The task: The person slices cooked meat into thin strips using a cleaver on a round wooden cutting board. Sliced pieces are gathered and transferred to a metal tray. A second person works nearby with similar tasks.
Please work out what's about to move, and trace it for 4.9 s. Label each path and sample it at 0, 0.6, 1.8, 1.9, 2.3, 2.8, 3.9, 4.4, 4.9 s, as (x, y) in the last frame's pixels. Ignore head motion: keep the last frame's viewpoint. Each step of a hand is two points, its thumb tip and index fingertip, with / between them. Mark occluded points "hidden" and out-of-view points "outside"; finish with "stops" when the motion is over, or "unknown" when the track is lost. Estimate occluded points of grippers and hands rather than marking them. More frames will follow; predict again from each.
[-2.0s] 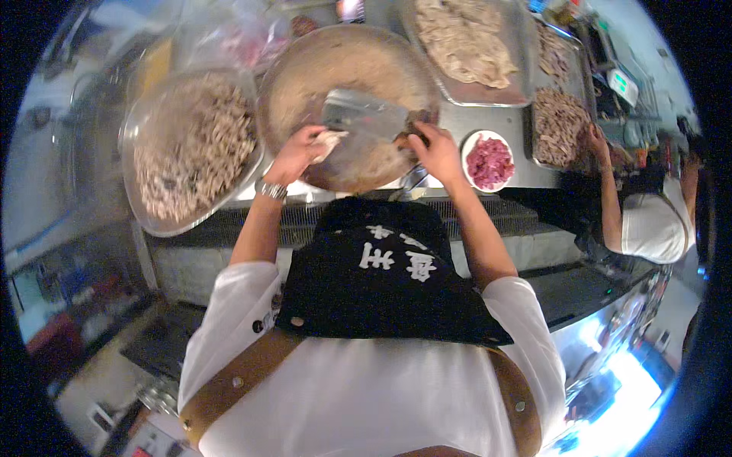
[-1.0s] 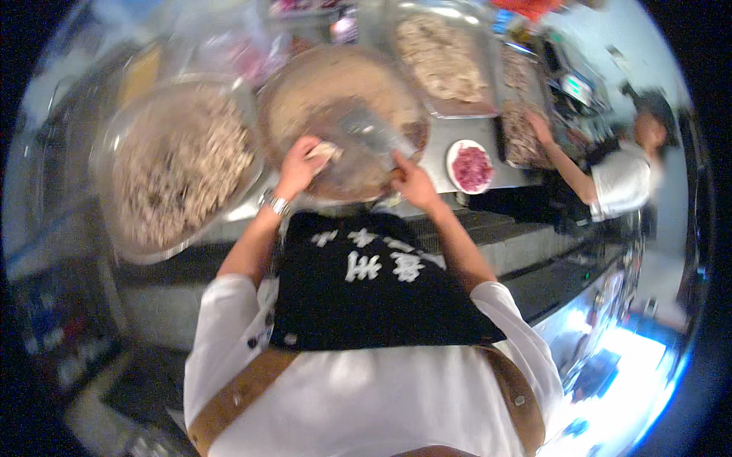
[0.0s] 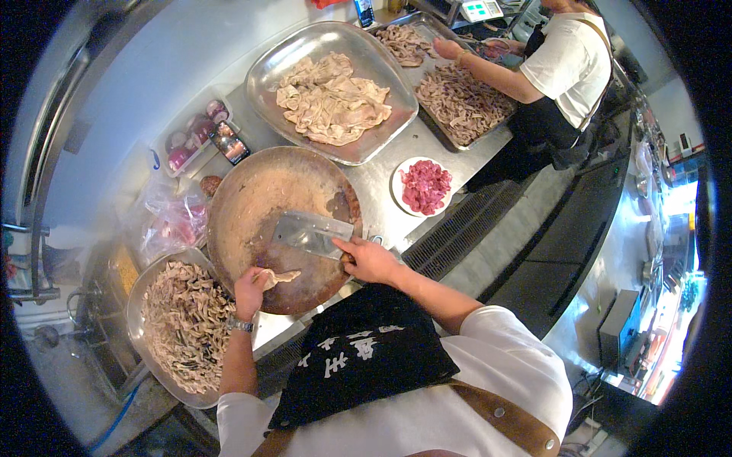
steel cleaver: (316, 234) (314, 234) (312, 226) (312, 226) (311, 226) (307, 229) (303, 243) stops
piece of pale cooked meat: (278, 278) (281, 261) (270, 262) (269, 262) (269, 266) (276, 262) (254, 284) (259, 281) (211, 263)
left hand: (265, 273)/(265, 272) (268, 256)/(268, 257) (268, 273)/(262, 258) (266, 274)/(261, 259) (263, 279)/(261, 266) (273, 283)/(277, 276) (257, 290)/(257, 284) (259, 281)/(259, 282) (211, 262)/(208, 262)
right hand: (346, 264)/(335, 239) (346, 262)/(335, 241) (342, 252)/(334, 235) (341, 253)/(334, 235) (342, 252)/(334, 235) (340, 259)/(330, 239) (338, 270)/(322, 253) stops

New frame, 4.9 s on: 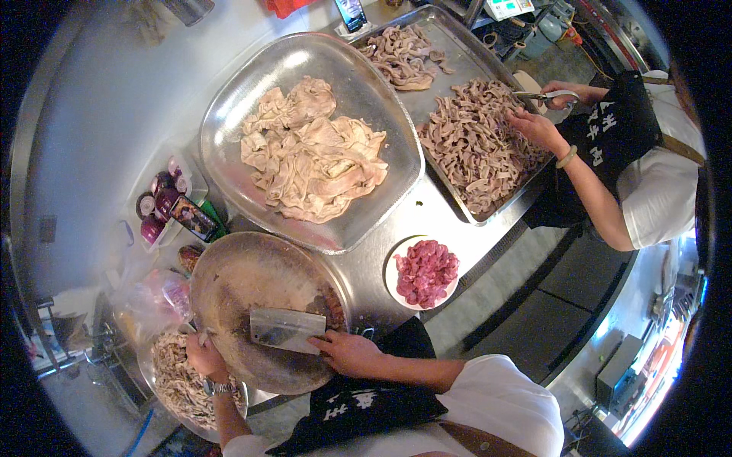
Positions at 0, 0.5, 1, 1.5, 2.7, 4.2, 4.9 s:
steel cleaver: (291, 330) (290, 329) (291, 328) (291, 328) (298, 314) (312, 312) (313, 318)
piece of pale cooked meat: (204, 338) (228, 338) (222, 342) (250, 353) (232, 332) (231, 319) (224, 313)
left hand: (203, 337)/(200, 337) (229, 342)/(222, 332) (223, 344)/(218, 344) (243, 349)/(238, 345) (260, 338)/(239, 328) (250, 333)/(234, 319) (232, 316)/(230, 317)
right hand: (327, 358)/(310, 339) (329, 356)/(308, 336) (326, 357)/(310, 337) (327, 355)/(311, 336) (343, 341)/(323, 323) (347, 342)/(342, 312) (348, 348)/(343, 319)

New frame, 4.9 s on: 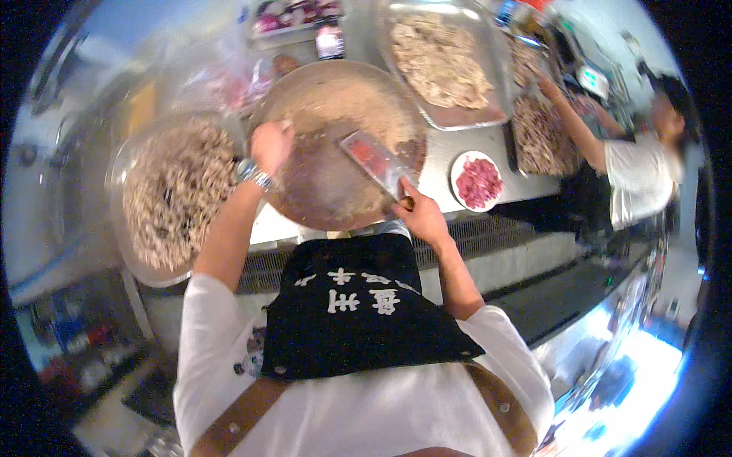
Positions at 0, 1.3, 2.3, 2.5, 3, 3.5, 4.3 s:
piece of pale cooked meat: (284, 126) (307, 184) (315, 183) (303, 179) (312, 172) (320, 173) (312, 176)
left hand: (292, 131)/(283, 134) (301, 191)/(303, 182) (316, 185)/(320, 180) (308, 180)/(311, 173) (321, 169)/(306, 167) (307, 149)/(319, 156) (311, 170)/(293, 174)

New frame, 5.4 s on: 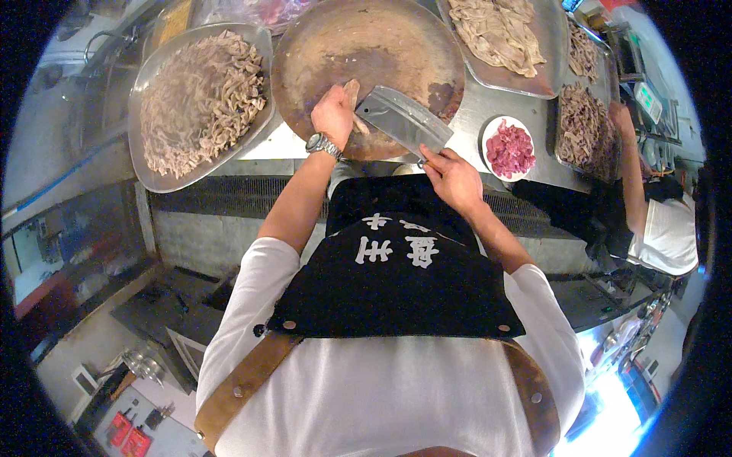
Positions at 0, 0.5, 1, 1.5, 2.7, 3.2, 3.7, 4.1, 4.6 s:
steel cleaver: (405, 121) (401, 130) (389, 133) (406, 128) (405, 114) (402, 112) (384, 117) (383, 114) (374, 123)
piece of pale cooked meat: (353, 101) (347, 106) (330, 105) (335, 102) (342, 112) (344, 109) (349, 119) (352, 124) (350, 128)
left hand: (348, 91)/(341, 100) (336, 99)/(336, 95) (330, 120)/(333, 114) (362, 139)/(336, 103) (335, 129)/(346, 107) (373, 136)/(350, 110) (357, 147)/(356, 120) (356, 160)/(361, 135) (362, 155)/(370, 135)
right hand: (426, 169)/(420, 148) (418, 172)/(410, 154) (407, 177)/(396, 158) (430, 172)/(418, 155) (430, 156)/(433, 127) (421, 153)/(425, 127) (402, 160)/(406, 142) stops

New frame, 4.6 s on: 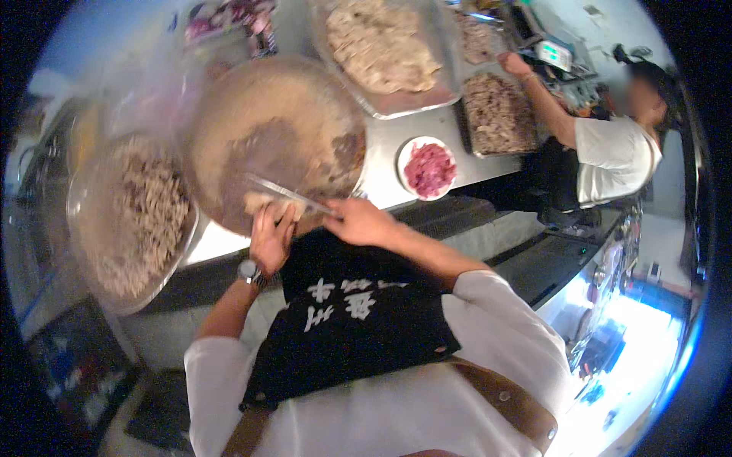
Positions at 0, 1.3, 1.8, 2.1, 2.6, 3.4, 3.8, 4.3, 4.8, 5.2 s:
steel cleaver: (292, 195) (287, 214) (288, 192) (285, 215) (285, 212) (277, 212) (265, 208) (277, 215) (272, 207) (256, 197)
piece of pale cooked meat: (272, 206) (273, 211) (274, 207) (274, 208) (262, 207) (256, 205) (255, 205) (259, 205) stops
left hand: (292, 227)/(293, 206) (293, 231)/(295, 218) (292, 232)/(294, 215) (289, 231)/(290, 219) (276, 226)/(280, 215) (276, 217)/(277, 209) (277, 217)/(276, 211) stops
right hand: (326, 222)/(325, 205) (344, 241)/(324, 214) (335, 228)/(325, 208) (337, 243)/(318, 219) (336, 237)/(319, 215) (325, 234)/(310, 210) (311, 231)/(303, 214) (324, 242)/(309, 220) (317, 232)/(307, 213) (296, 222)/(293, 209)

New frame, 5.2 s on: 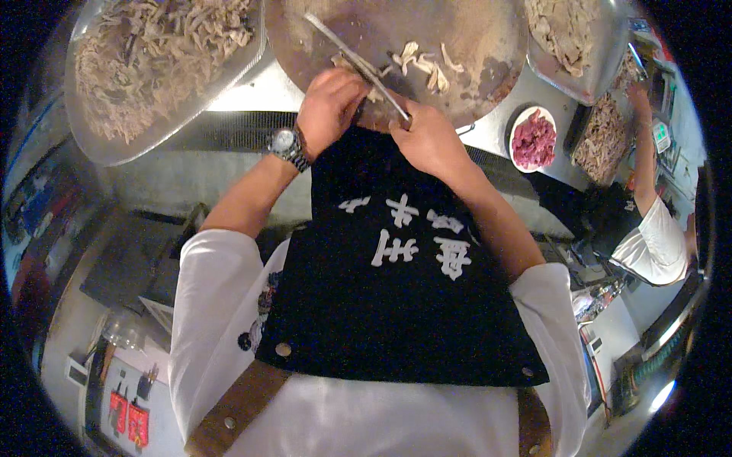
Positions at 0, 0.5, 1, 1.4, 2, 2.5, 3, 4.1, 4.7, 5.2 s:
steel cleaver: (357, 62) (371, 91) (379, 79) (360, 52) (371, 87) (476, 54) (449, 79) (477, 40) (438, 37) (450, 60)
bunch of thin meat strips: (424, 65) (424, 65) (424, 65) (424, 65) (424, 65) (394, 57) (402, 58) (231, 3) hidden hidden
left hand: (358, 97)/(363, 88) (354, 96)/(359, 86) (353, 98)/(359, 88) (356, 96)/(361, 87) (349, 96)/(352, 85) (351, 65)/(355, 48) (424, 69)/(409, 31) (244, 10)/outside (323, 13)/outside (539, 41)/(546, 21)
right hand: (397, 118)/(395, 98) (418, 147)/(407, 116) (423, 138)/(428, 128) (391, 114)/(399, 109) (412, 139)/(406, 116) (471, 114)/(474, 131) (433, 123)/(431, 143) (468, 101)/(478, 87) (455, 111)/(458, 86) (442, 119)/(448, 85)

